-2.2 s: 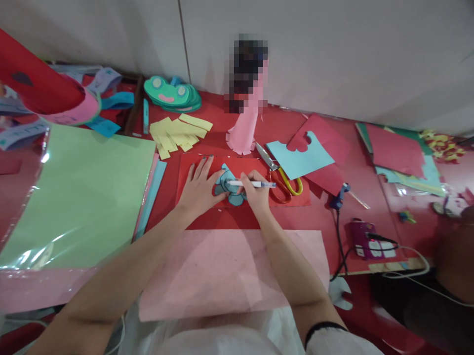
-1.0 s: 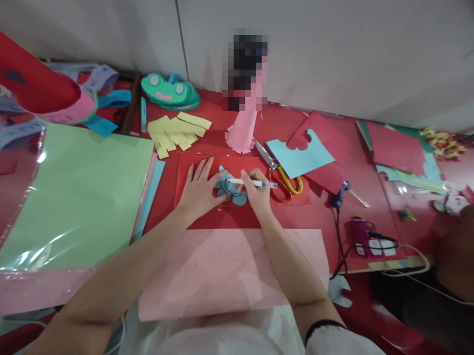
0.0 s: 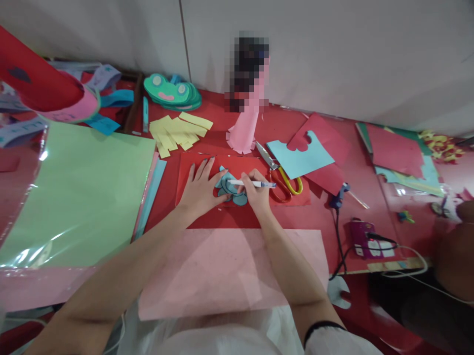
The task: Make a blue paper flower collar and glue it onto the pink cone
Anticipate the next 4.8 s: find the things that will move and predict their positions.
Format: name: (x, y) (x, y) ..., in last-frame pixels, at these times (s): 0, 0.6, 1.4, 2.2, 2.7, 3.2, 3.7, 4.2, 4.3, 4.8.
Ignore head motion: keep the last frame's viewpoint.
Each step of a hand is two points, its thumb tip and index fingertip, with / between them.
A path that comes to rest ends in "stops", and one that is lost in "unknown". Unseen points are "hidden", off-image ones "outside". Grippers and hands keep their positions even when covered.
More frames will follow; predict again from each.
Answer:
white pen: (251, 183) (252, 181) (251, 182) (253, 182) (252, 182) (255, 183) (270, 179) (259, 180) stops
right hand: (242, 172)/(247, 184) (245, 170)/(249, 182) (246, 170)/(250, 183) (247, 169)/(250, 183) (246, 171)/(249, 184) (246, 171)/(251, 184) (265, 166)/(265, 179) (252, 166)/(254, 180) (250, 167)/(254, 182) (248, 168)/(252, 183)

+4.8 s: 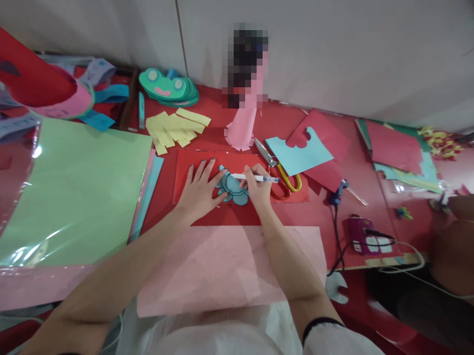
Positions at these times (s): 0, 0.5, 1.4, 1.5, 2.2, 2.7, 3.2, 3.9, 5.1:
blue paper flower cutout: (233, 187) (231, 185) (226, 181) (225, 181) (217, 169) (221, 166) (233, 163) (233, 164) (223, 153)
white pen: (254, 177) (252, 180) (279, 156) (301, 146) stops
scissors with red and yellow handles: (276, 168) (276, 168) (276, 168) (276, 168) (281, 169) (277, 169) (287, 168) (275, 172) (291, 172)
right hand: (246, 165)/(250, 180) (243, 169)/(248, 182) (277, 164)/(286, 148) (277, 164)/(291, 147) (276, 178)/(277, 164) (271, 180)/(276, 161) (267, 166)/(273, 153) (255, 173)/(263, 155) (259, 169)/(267, 156)

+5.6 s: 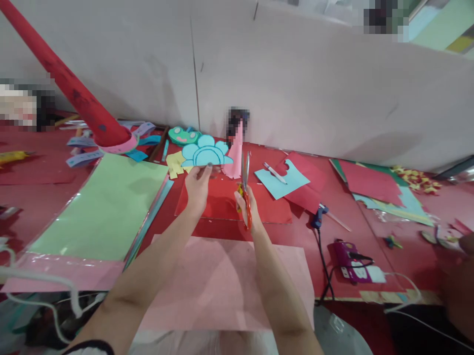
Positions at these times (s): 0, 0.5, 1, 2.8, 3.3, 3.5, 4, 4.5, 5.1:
blue paper flower cutout: (207, 153) (227, 155) (231, 160) (230, 159) (228, 157) (228, 157) (233, 158) stops
left hand: (211, 164)/(213, 167) (230, 167)/(230, 169) (236, 170)/(238, 171) (234, 169)/(237, 170) (231, 167)/(231, 171) (231, 167)/(232, 170) (234, 168)/(235, 170) stops

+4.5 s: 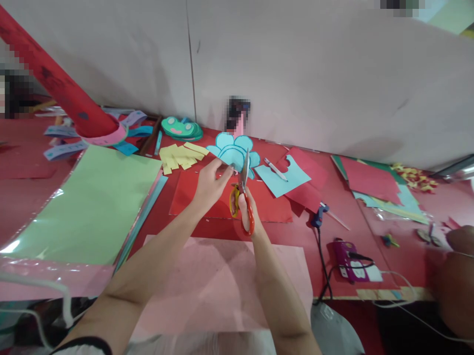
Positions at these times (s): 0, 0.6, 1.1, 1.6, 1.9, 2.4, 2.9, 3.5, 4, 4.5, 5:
blue paper flower cutout: (233, 155) (236, 156) (235, 156) (234, 154) (234, 155) (240, 161) (241, 161) (238, 159) (234, 158) (235, 159) (239, 163)
left hand: (232, 166)/(234, 166) (235, 168)/(237, 168) (234, 168)/(234, 169) (231, 163)/(231, 170) (232, 164)/(232, 169) (236, 170)/(237, 175) (236, 170)/(235, 175) (231, 167)/(229, 173) (229, 165)/(226, 173) (231, 167)/(230, 173) (234, 170)/(233, 175)

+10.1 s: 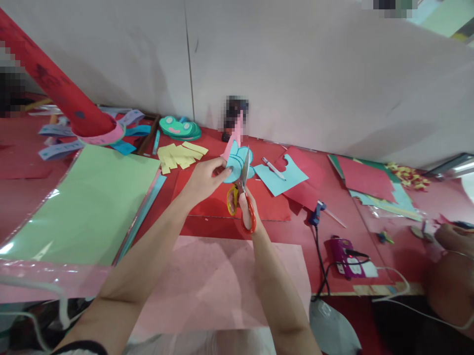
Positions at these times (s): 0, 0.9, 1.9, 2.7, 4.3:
right hand: (240, 193)/(232, 195) (237, 193)/(231, 190) (234, 194)/(228, 188) stops

